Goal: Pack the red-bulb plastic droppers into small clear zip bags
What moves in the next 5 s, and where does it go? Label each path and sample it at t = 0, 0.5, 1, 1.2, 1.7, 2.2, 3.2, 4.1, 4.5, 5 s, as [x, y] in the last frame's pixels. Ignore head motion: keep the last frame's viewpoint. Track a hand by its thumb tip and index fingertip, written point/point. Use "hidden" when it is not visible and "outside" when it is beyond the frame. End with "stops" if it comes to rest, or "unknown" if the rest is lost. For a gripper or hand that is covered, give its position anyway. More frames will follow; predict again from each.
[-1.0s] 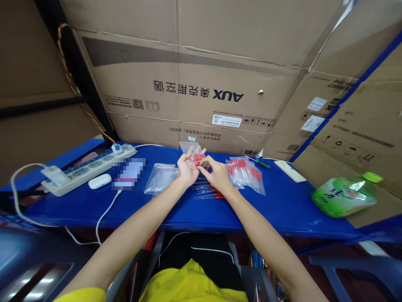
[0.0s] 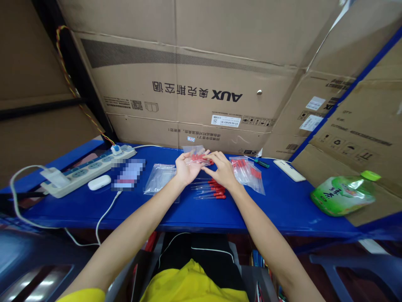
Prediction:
clear zip bag of droppers: [197, 156] [213, 155] [212, 166] [206, 167] [206, 173] [206, 174] [205, 177] [204, 172] stops
left hand: [192, 153]/[200, 146] [192, 143]/[205, 157] [206, 150]/[205, 152] [204, 147]/[203, 152] [209, 152]/[208, 157] [211, 155]/[209, 159] [212, 158]/[210, 161] [211, 156]/[209, 160] stops
right hand: [203, 167]/[202, 160] [225, 150]/[224, 153] [221, 150]/[222, 155] [217, 154]/[216, 155] [212, 158]/[214, 161] stops

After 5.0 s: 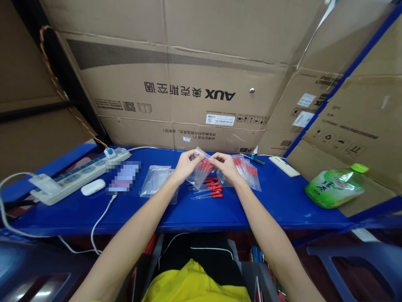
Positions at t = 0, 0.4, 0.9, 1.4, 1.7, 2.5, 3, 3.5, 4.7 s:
clear zip bag of droppers: [200, 169] [200, 167] [199, 168] [200, 167] [201, 165] [227, 163] [237, 170] [244, 172] [244, 172]
clear zip bag: hidden hidden hidden hidden hidden hidden [163, 179] [161, 154] [176, 149]
bunch of red-bulb droppers: [207, 189] [207, 189] [207, 189] [207, 189] [207, 189] [207, 189] [207, 189] [207, 189] [204, 175]
left hand: [206, 155]/[203, 159] [205, 154]/[203, 158] [205, 154]/[202, 158] [204, 152]/[201, 157] [199, 149]/[197, 153] [194, 149]/[197, 154] [164, 161]/[162, 169] [173, 148]/[172, 146] [179, 148]/[177, 142]
right hand: [207, 159]/[210, 163] [209, 158]/[210, 161] [209, 158]/[209, 160] [211, 155]/[214, 162] [213, 153]/[215, 160] [233, 147]/[231, 150] [249, 157]/[249, 158] [221, 153]/[218, 150] [204, 179]/[198, 170]

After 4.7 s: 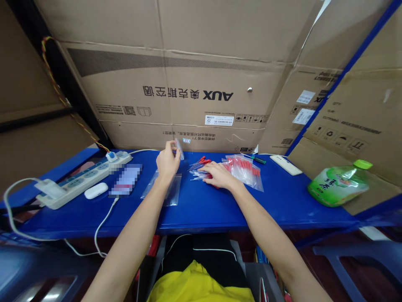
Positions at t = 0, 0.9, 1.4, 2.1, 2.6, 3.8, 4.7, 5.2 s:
clear zip bag: [177, 151] [179, 150] [183, 151] [187, 156] [194, 161] [201, 160] [208, 146] [187, 155]
left hand: [179, 149]/[176, 143] [178, 148]/[177, 145] [180, 146]/[180, 149] [191, 151]/[189, 160] [202, 159]/[201, 165] [199, 160]/[198, 164] [208, 161]/[205, 171] [189, 148]/[192, 144]
right hand: [205, 180]/[198, 171] [203, 179]/[198, 175] [203, 173]/[203, 167] [203, 173]/[205, 171] [203, 165]/[202, 166] [211, 161]/[211, 162] [217, 152]/[218, 146] [202, 163]/[202, 158]

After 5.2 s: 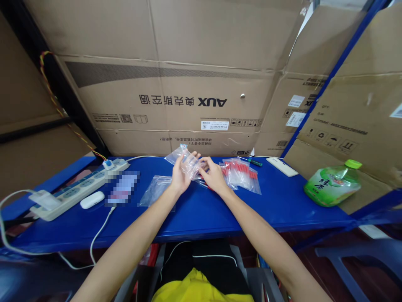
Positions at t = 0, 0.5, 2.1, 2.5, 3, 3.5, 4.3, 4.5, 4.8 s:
clear zip bag: [183, 161] [184, 165] [171, 162] [170, 162] [176, 162] [181, 163] [178, 165] [172, 164] [172, 164]
red-bulb plastic dropper: hidden hidden [200, 173] [199, 168] [188, 168] [187, 168] hidden hidden hidden
left hand: [186, 153]/[189, 149] [184, 153]/[188, 156] [167, 151]/[171, 154] [163, 151]/[167, 154] [176, 154]/[176, 154] [185, 159]/[180, 152] [180, 159]/[186, 157] [174, 158]/[180, 156] [173, 157]/[177, 155]
right hand: [199, 168]/[199, 164] [197, 170]/[197, 167] [207, 173]/[206, 173] [207, 167]/[207, 168] [194, 173]/[192, 172] [195, 171]/[196, 172] [202, 169]/[204, 170] [211, 173]/[210, 174] [213, 179]/[210, 179]

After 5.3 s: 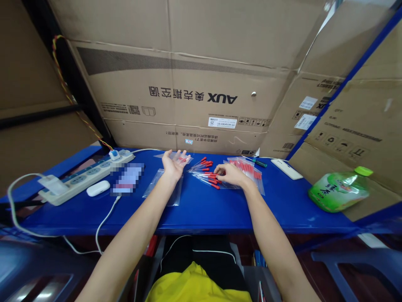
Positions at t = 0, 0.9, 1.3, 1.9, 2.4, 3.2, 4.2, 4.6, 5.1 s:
clear zip bag: [174, 158] [179, 158] [187, 159] [189, 159] [189, 159] [185, 159] [175, 157] [171, 158] [182, 159]
red-bulb plastic dropper: [206, 174] [197, 164] [193, 163] [191, 161] [191, 161] hidden hidden hidden hidden
red-bulb plastic dropper: hidden hidden hidden hidden hidden hidden [204, 164] [200, 162] [192, 163]
left hand: [173, 151]/[178, 149] [178, 151]/[182, 148] [189, 156]/[187, 150] [191, 156]/[191, 150] [191, 156]/[191, 150] [185, 153]/[188, 149] [171, 150]/[174, 145] [165, 151]/[171, 145] [183, 152]/[187, 148]
right hand: [219, 177]/[215, 176] [206, 167]/[205, 166] [200, 169]/[201, 167] [201, 167]/[199, 166] [202, 166]/[200, 164] [208, 164]/[204, 161] [215, 167]/[213, 167] [212, 167]/[210, 166] [200, 169]/[198, 167]

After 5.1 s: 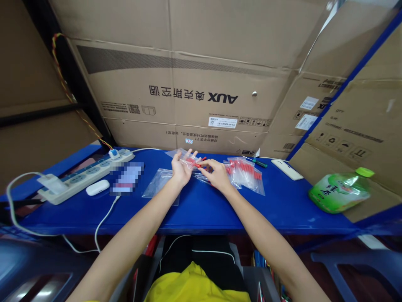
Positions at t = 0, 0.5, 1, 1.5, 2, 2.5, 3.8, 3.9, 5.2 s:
clear zip bag: [182, 159] [188, 159] [189, 159] [188, 160] [188, 160] [190, 159] [183, 159] stops
red-bulb plastic dropper: hidden hidden hidden hidden hidden hidden [208, 177] [208, 176] [192, 165]
left hand: [183, 152]/[187, 147] [190, 155]/[188, 148] [192, 156]/[192, 149] [190, 156]/[190, 152] [190, 155]/[198, 152] [192, 155]/[194, 152] [183, 154]/[186, 148] [182, 153]/[185, 148] [185, 153]/[189, 148]
right hand: [199, 169]/[198, 166] [196, 170]/[197, 168] [198, 168]/[196, 167] [200, 168]/[198, 165] [201, 167]/[201, 165] [202, 169]/[202, 162] [219, 181]/[217, 179] [220, 183]/[216, 178] [197, 170]/[196, 168]

